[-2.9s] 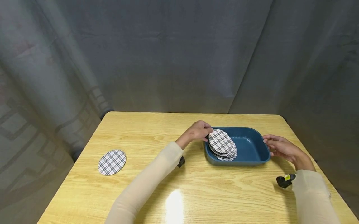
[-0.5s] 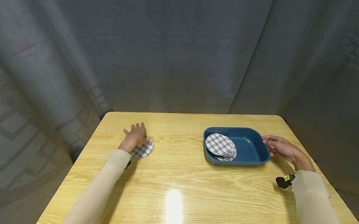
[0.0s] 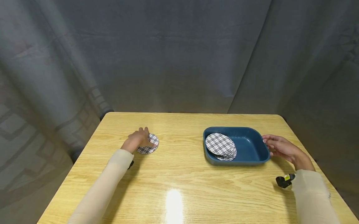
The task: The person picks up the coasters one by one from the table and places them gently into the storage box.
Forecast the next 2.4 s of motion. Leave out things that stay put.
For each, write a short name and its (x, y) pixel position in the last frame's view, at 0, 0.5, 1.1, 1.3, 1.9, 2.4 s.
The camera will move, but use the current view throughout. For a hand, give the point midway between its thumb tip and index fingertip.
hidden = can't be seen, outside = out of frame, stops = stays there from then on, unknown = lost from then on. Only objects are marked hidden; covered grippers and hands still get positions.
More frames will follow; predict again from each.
round plaid coaster: (148, 144) (149, 143) (155, 146) (158, 149) (167, 150) hidden
left hand: (151, 137) (153, 139) (157, 141) (158, 141) (165, 141) unknown

